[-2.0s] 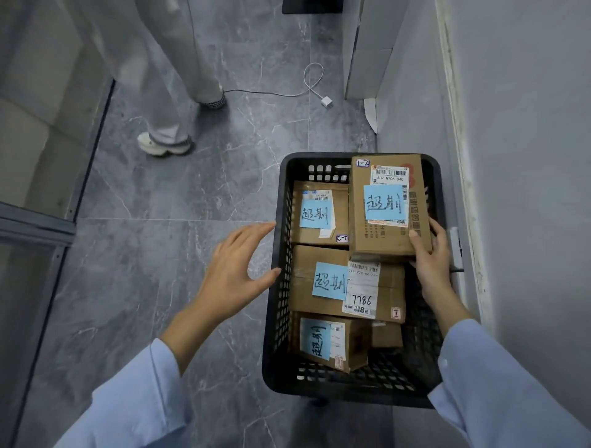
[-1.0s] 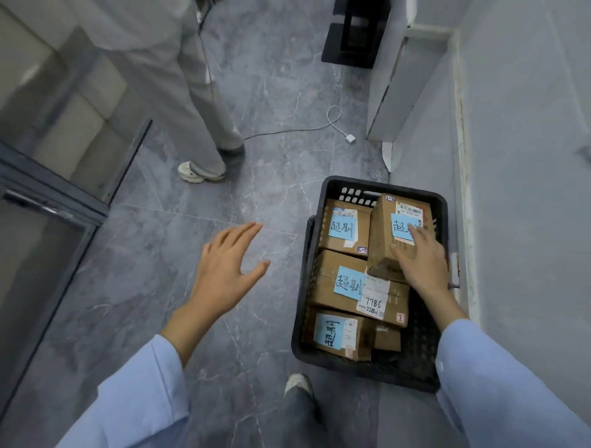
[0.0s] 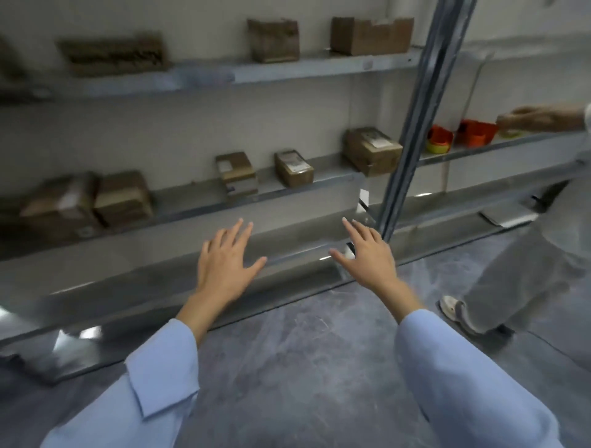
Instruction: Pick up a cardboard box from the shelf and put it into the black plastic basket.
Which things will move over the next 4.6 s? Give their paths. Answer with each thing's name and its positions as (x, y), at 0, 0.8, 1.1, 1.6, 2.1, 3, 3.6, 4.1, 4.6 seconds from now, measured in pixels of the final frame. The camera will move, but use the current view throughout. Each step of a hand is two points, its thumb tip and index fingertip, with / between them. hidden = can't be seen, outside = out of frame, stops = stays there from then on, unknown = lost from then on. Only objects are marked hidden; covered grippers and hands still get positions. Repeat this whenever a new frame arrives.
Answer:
small cardboard box with torn white shipping label: (123, 197) (123, 197) (123, 197) (123, 197) (123, 197) (142, 193) (145, 180) (152, 170) (146, 167)
left hand: (265, 254)/(250, 218) (96, 183)/(63, 160) (92, 177)/(59, 157) (108, 187)/(85, 172) (117, 200)/(96, 183) (134, 203)/(112, 187) (136, 186)/(118, 172) (141, 177)/(125, 161) (131, 173)/(110, 155)
right hand: (330, 247)/(346, 216) (162, 160)/(168, 133) (145, 154)/(150, 133) (134, 168)/(141, 150) (127, 197)/(136, 179) (148, 204)/(152, 184) (147, 189)/(160, 168) (150, 176)/(165, 155) (139, 172)/(159, 153)

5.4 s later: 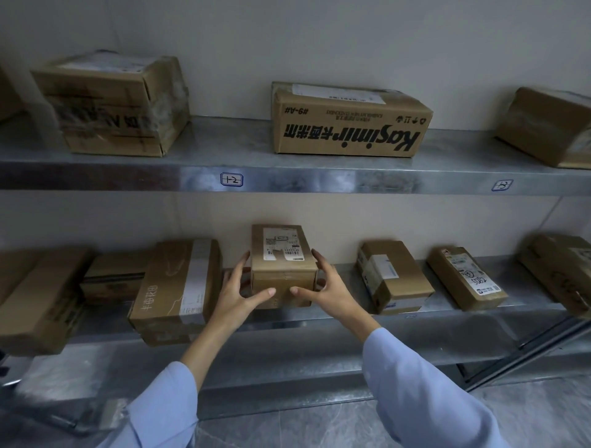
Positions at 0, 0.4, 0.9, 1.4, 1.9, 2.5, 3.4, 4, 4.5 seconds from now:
small cardboard box with torn white shipping label: (283, 263) (276, 266) (274, 279) stops
cardboard box with white tape stripe and blue note marked 2805: (177, 290) (177, 290) (177, 290) (177, 290) (177, 290) (176, 285) (167, 270) (166, 267) (166, 257)
left hand: (275, 289)/(250, 251) (268, 302)/(248, 269) (270, 311)/(249, 280) (260, 296)/(240, 264) (179, 311)/(148, 280) (163, 318)/(141, 275) (150, 313)/(124, 261) (148, 305)/(112, 250) (146, 308)/(131, 271)
right hand: (293, 290)/(312, 251) (288, 302)/(302, 265) (288, 312)/(300, 279) (280, 286)/(291, 256) (214, 306)/(226, 257) (182, 326)/(216, 274) (177, 314)/(217, 261) (174, 303)/(216, 251) (162, 303)/(215, 254)

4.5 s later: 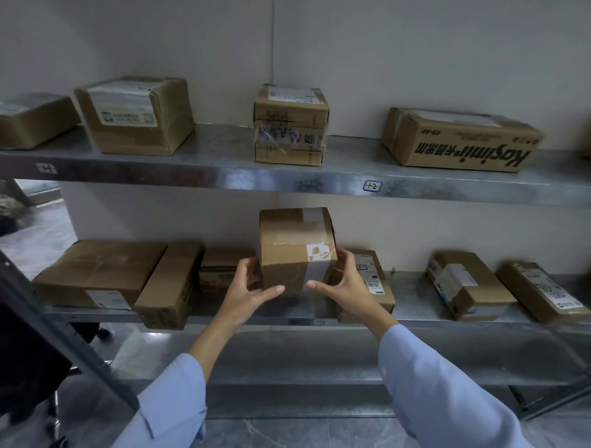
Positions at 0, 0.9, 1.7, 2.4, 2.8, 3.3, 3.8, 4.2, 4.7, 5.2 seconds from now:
cardboard box with white tape stripe and blue note marked 2805: (296, 249) (296, 259) (303, 278) (284, 268) (288, 271) (315, 285) (330, 288) (332, 298) (331, 282) (325, 270)
left hand: (287, 289)/(265, 260) (283, 291)/(258, 251) (275, 282)/(258, 242) (253, 282)/(232, 249) (254, 294)/(240, 260) (272, 320)/(259, 274) (281, 320)/(266, 265) (299, 331)/(279, 269) (298, 325)/(288, 267) (291, 319)/(282, 268)
right hand: (305, 285)/(330, 250) (303, 293)/(328, 249) (328, 289)/(336, 252) (333, 268)/(345, 249) (342, 267)/(338, 252) (344, 308)/(359, 264) (366, 303)/(374, 260) (363, 314)/(372, 263) (367, 297)/(384, 246) (356, 303)/(366, 261)

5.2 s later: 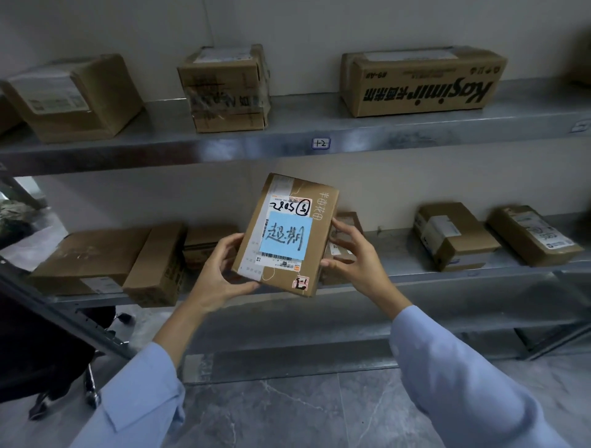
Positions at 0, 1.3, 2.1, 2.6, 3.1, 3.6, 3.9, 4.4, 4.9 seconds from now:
cardboard box with white tape stripe and blue note marked 2805: (287, 235) outside hidden hidden hidden hidden hidden hidden hidden
left hand: (259, 285)/(246, 238) outside unknown

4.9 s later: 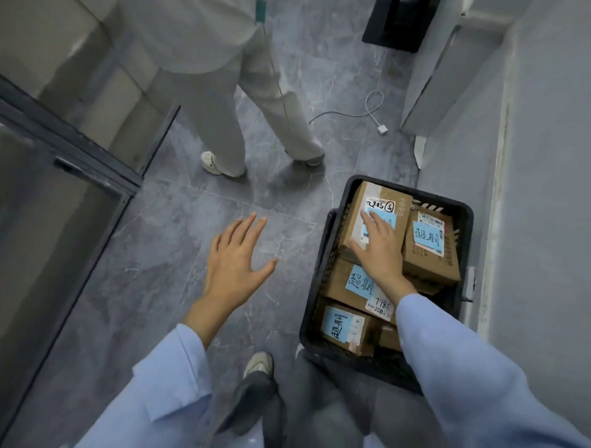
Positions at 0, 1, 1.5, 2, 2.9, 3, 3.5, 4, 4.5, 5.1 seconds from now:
right hand: (349, 236)/(363, 211) outside unknown

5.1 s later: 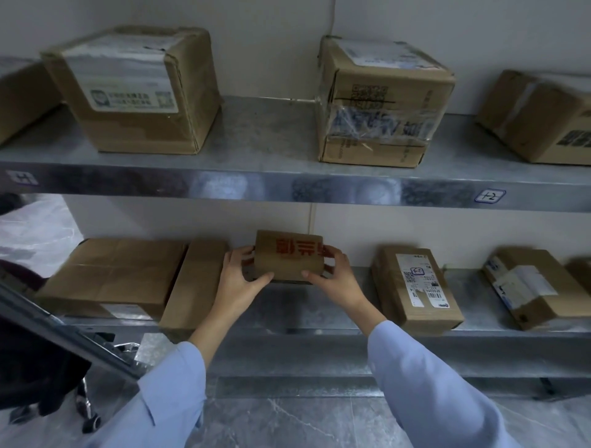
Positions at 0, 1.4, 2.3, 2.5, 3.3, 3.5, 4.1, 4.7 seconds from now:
small cardboard box with black stripe and red print: (288, 256) (281, 267) (276, 268) (284, 268) stops
long narrow cardboard box: (194, 288) (194, 288) (194, 288) (194, 288) (206, 288) (206, 289) (206, 278) (193, 277)
left hand: (273, 274)/(257, 247) (270, 280)/(256, 254) (229, 279)/(209, 256) (195, 293)/(177, 268) (181, 341)/(178, 301) (180, 331)/(177, 289) (188, 332)/(169, 279) (176, 340)/(151, 272)
right hand: (303, 272)/(321, 247) (300, 277)/(306, 254) (275, 266)/(285, 234) (245, 277)/(258, 246) (198, 337)/(219, 291) (202, 337)/(225, 288) (199, 331)/(225, 286) (186, 331)/(215, 270)

